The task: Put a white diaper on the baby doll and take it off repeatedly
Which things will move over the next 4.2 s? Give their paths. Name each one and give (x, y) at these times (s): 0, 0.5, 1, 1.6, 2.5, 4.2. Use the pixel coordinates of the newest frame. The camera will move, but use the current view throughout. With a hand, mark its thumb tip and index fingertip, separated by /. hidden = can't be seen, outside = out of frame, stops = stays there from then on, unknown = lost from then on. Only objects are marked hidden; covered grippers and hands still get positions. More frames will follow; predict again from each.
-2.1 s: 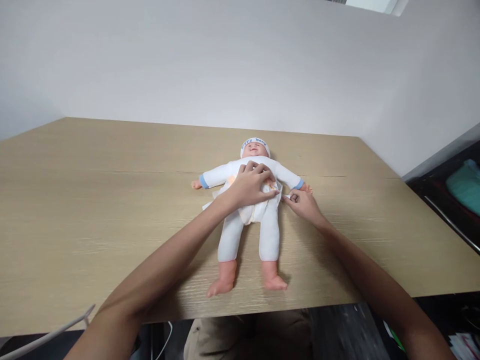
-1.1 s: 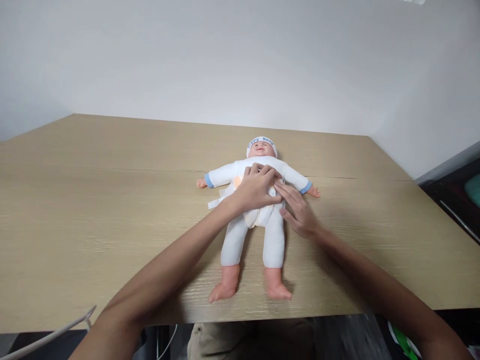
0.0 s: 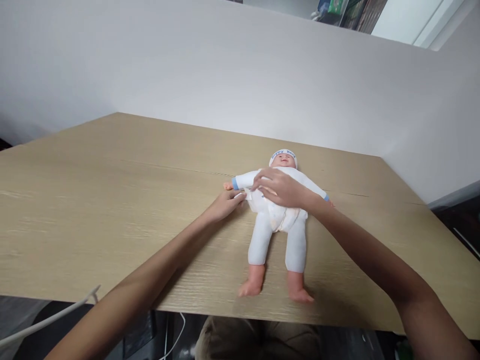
white diaper: (279, 212) (280, 208) (282, 209) (284, 201) (283, 207) (280, 208)
left hand: (248, 194)/(239, 206) (264, 183)/(256, 196) (269, 180)/(264, 191) (276, 227)/(273, 228) (276, 225)/(270, 228) unknown
right hand: (261, 194)/(257, 196) (272, 181)/(271, 188) (272, 185)/(281, 192) (281, 230)/(275, 229) (286, 234)/(283, 230) (288, 224)/(292, 231)

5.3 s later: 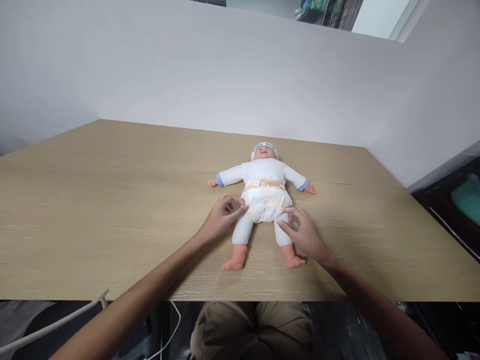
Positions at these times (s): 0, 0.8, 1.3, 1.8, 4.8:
baby doll in white outfit: (264, 195) (263, 197) (306, 267) outside outside
white diaper: (264, 201) (264, 205) (328, 304) outside (297, 301)
left hand: (247, 205)/(243, 206) (246, 183)/(239, 181) (240, 284)/(243, 262) outside outside
right hand: (281, 220)/(281, 215) (286, 184)/(286, 178) (315, 229)/(302, 207) (293, 342)/(276, 334) (299, 304)/(299, 296)

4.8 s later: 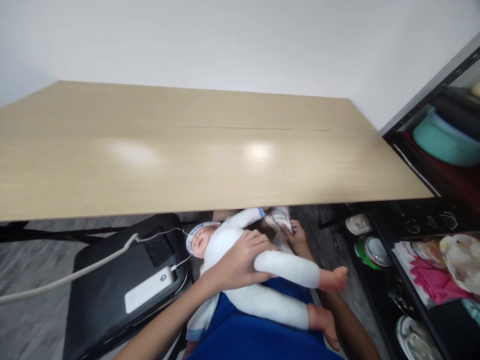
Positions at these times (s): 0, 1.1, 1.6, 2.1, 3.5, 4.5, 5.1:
baby doll in white outfit: (247, 275) hidden (245, 279) (259, 280) (248, 146) (249, 134) (247, 123)
right hand: (280, 219)/(282, 218) (256, 229)/(247, 216) (241, 235)/(239, 232) (279, 223)/(272, 209) (274, 133)/(278, 129) (268, 124)/(273, 117) (277, 143)/(282, 128)

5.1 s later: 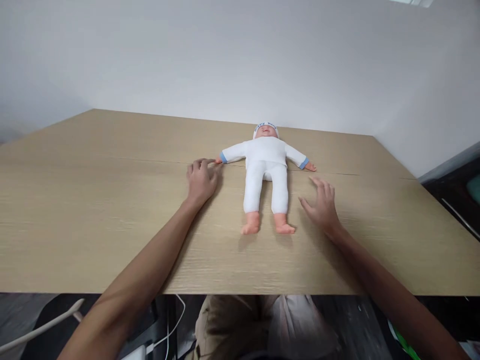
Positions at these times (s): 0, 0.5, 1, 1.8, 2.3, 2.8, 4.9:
baby doll in white outfit: (266, 168) (266, 168) (266, 168) (266, 168) (266, 168) (266, 168) (258, 153)
white diaper: (296, 325) (299, 353) outside (269, 319) (272, 332) (267, 280) (258, 204)

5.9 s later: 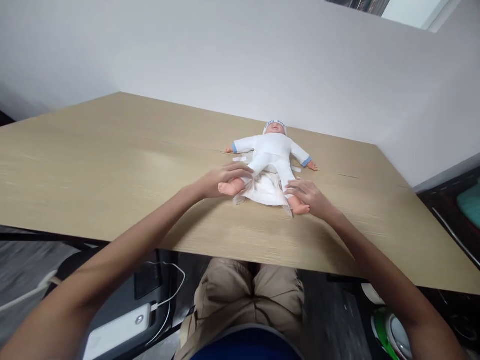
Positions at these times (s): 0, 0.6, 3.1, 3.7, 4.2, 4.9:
white diaper: (265, 189) (265, 189) (267, 172) (270, 174) (266, 180) (266, 180)
left hand: (244, 191)/(252, 182) (239, 190)/(253, 189) (257, 147)/(252, 158) (264, 151)/(264, 147) (289, 173)/(287, 168) (287, 174)/(288, 164)
right hand: (296, 198)/(284, 196) (301, 201)/(284, 193) (273, 173)/(269, 156) (297, 175)/(296, 169) (294, 182)/(302, 185) (286, 160)/(291, 169)

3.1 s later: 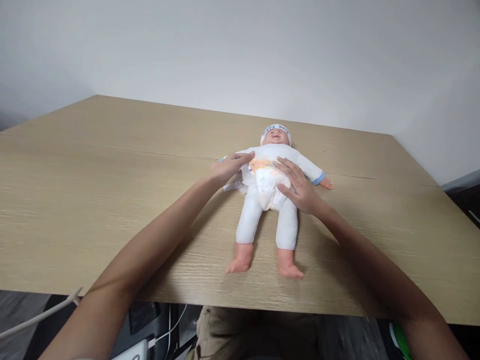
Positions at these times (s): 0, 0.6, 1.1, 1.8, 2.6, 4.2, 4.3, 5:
white diaper: (269, 185) (273, 184) (269, 191) (270, 193) (272, 195) (270, 194) (270, 193) (272, 191)
left hand: (256, 152)/(250, 166) (264, 158)/(264, 152) (297, 182)/(294, 175) (294, 184)/(294, 170) (297, 184)/(299, 162) (233, 171)/(232, 183) (237, 170)/(235, 181) (271, 177)/(259, 173)
right hand: (278, 185)/(271, 164) (307, 184)/(305, 175) (303, 190)/(311, 192) (293, 167)/(299, 177) (296, 191)/(288, 171) (247, 180)/(250, 187) (249, 176)/(245, 185) (260, 163)/(270, 171)

